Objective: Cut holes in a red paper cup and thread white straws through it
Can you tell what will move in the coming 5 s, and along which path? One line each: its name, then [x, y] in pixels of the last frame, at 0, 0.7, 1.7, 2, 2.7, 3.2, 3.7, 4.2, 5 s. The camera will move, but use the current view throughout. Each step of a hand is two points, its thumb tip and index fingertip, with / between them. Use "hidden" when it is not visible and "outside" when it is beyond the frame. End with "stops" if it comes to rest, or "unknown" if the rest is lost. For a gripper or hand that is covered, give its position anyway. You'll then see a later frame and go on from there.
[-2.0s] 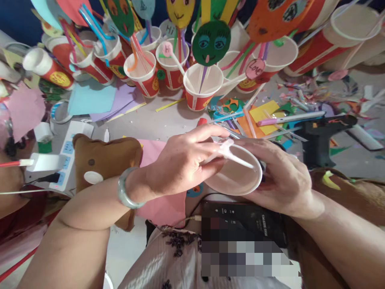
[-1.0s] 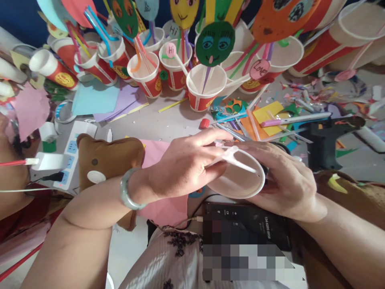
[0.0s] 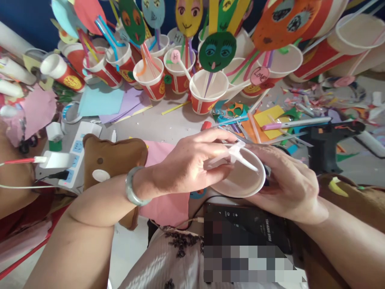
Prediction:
red paper cup threaded with white straws: [237, 172] [236, 172] [235, 172] [233, 172] [226, 159] [207, 132] [208, 141] [216, 157] [218, 157]
left hand: [231, 167]/[232, 165] [228, 162]/[230, 162] [227, 162]/[229, 165] [227, 162]/[229, 166] [222, 153]/[223, 156] [203, 126]/[202, 129] [202, 135]/[201, 140] [205, 151]/[206, 158] [209, 147]/[207, 157]
right hand: [228, 178]/[242, 144] [229, 179]/[242, 143] [228, 179]/[242, 143] [229, 179]/[235, 145] [228, 177]/[241, 142] [225, 164]/[230, 156] [234, 156]/[236, 142] [234, 160]/[232, 159] [236, 158]/[233, 160]

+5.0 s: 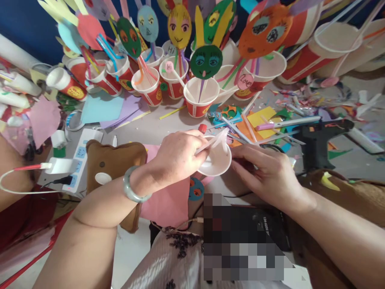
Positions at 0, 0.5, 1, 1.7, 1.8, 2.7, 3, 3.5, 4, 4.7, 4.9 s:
left hand: [205, 148]/[203, 158] [206, 149]/[208, 155] [206, 148]/[202, 155] [208, 153]/[214, 155] [208, 152]/[215, 154] unknown
right hand: [230, 158]/[227, 160] [230, 159]/[227, 149] [233, 157]/[228, 155] [231, 159]/[226, 159] [231, 159]/[226, 159] [231, 159]/[225, 158] [231, 159]/[226, 158] [228, 159]/[223, 158] [230, 158]/[225, 158] stops

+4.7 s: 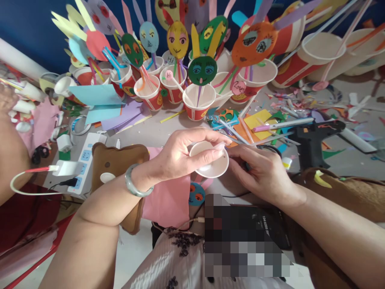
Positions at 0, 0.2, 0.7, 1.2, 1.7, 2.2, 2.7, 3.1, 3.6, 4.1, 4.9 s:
left hand: [224, 150]/[228, 144] [226, 150]/[228, 145] [226, 149]/[222, 146] [223, 148]/[216, 146] [228, 150]/[222, 145] [226, 149]/[226, 144] [225, 150]/[225, 148] [222, 151]/[222, 151] [220, 148]/[219, 150] [219, 144]/[220, 140] [213, 141]/[208, 142]

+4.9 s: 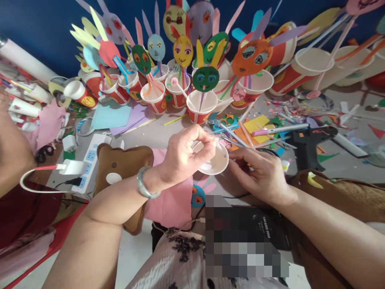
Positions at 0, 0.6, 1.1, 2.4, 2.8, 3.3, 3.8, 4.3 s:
red paper cup threaded with white straws: [211, 157] [212, 157] [215, 159] [221, 161] [219, 163] [221, 161] [219, 158] [214, 154]
left hand: [216, 143]/[212, 144] [220, 146]/[217, 148] [226, 153]/[226, 151] [228, 156]/[230, 153] [224, 149]/[218, 153] [226, 152]/[221, 153] [226, 154]/[224, 152] [224, 148]/[221, 146]
right hand: [228, 159]/[228, 163] [228, 160]/[229, 162] [215, 171]/[222, 148] [217, 174]/[219, 142] [216, 177]/[216, 146] [218, 172]/[220, 143] [217, 174]/[221, 139] [221, 168]/[224, 141]

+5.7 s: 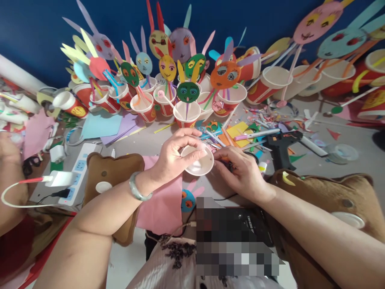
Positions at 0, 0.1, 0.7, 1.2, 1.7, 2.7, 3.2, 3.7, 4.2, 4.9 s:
red paper cup threaded with white straws: [197, 159] [198, 160] [196, 161] [197, 161] [197, 162] [197, 160] [198, 160] [212, 156] [217, 154] [216, 152]
left hand: [207, 153]/[202, 151] [207, 153]/[202, 151] [207, 155]/[203, 155] [208, 156]/[204, 155] [208, 159]/[205, 158] [206, 165]/[206, 140] [195, 180]/[204, 138] [201, 174]/[206, 141] [202, 157]/[195, 154] [200, 155]/[195, 153]
right hand: [213, 160]/[213, 161] [214, 160]/[213, 162] [214, 161]/[211, 162] [213, 163]/[213, 164] [213, 163]/[213, 164] [216, 162]/[213, 153] [207, 173]/[206, 147] [206, 172]/[210, 143] [207, 168]/[215, 141] [207, 167]/[215, 141]

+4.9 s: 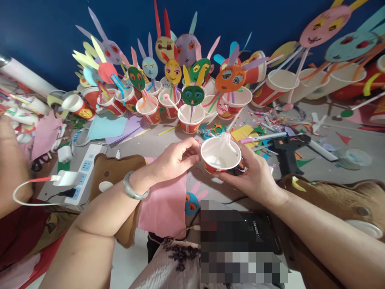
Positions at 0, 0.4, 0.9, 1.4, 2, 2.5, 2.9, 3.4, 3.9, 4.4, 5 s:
red paper cup threaded with white straws: [221, 155] [218, 156] [207, 163] [203, 164] [202, 166] [200, 164] [196, 161] [193, 155] [202, 166] stops
left hand: [205, 158]/[199, 156] [202, 154]/[204, 144] [208, 157]/[206, 160] [207, 157]/[205, 159] [211, 160]/[207, 163] [209, 162]/[206, 161] [205, 154]/[203, 156] [200, 144]/[195, 148] [210, 158]/[205, 160] [209, 158]/[203, 161] [210, 159]/[203, 163]
right hand: [211, 170]/[219, 144] [211, 171]/[218, 143] [207, 179]/[208, 150] [221, 164]/[218, 166] [219, 167]/[215, 168] [243, 141]/[239, 143] [229, 153]/[230, 158] [236, 148]/[236, 156] [219, 165]/[220, 166] [219, 165]/[221, 167] [217, 169]/[220, 170]

